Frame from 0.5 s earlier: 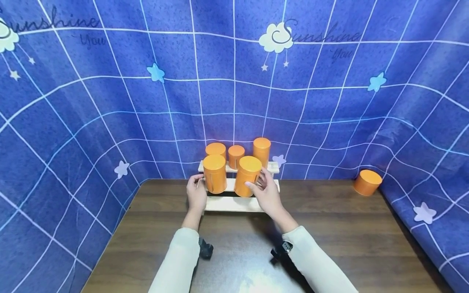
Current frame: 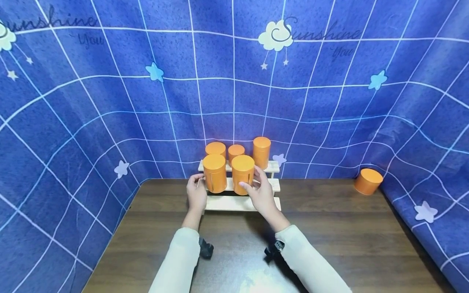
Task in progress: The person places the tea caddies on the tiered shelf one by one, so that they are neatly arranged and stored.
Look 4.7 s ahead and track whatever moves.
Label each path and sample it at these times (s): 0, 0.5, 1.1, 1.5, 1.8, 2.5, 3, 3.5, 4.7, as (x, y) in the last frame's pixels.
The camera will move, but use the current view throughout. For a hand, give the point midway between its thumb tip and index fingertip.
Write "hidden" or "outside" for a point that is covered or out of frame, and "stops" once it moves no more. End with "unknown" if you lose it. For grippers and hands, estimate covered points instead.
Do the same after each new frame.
right hand: (241, 174) (240, 177) (242, 180) (254, 183) (268, 182) (299, 176) (321, 175) (346, 169) (358, 177)

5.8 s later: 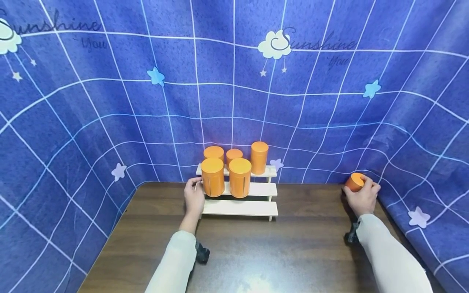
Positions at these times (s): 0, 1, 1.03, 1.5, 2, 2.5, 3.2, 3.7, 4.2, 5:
short wide orange tea caddy: (356, 183) (336, 179) (336, 179) (325, 176) (312, 175) (304, 174) (282, 177) (272, 178) (265, 181) (261, 182)
right hand: (349, 181) (331, 175) (330, 175) (321, 172) (308, 171) (299, 169) (275, 177) (266, 180) (260, 182) (258, 184)

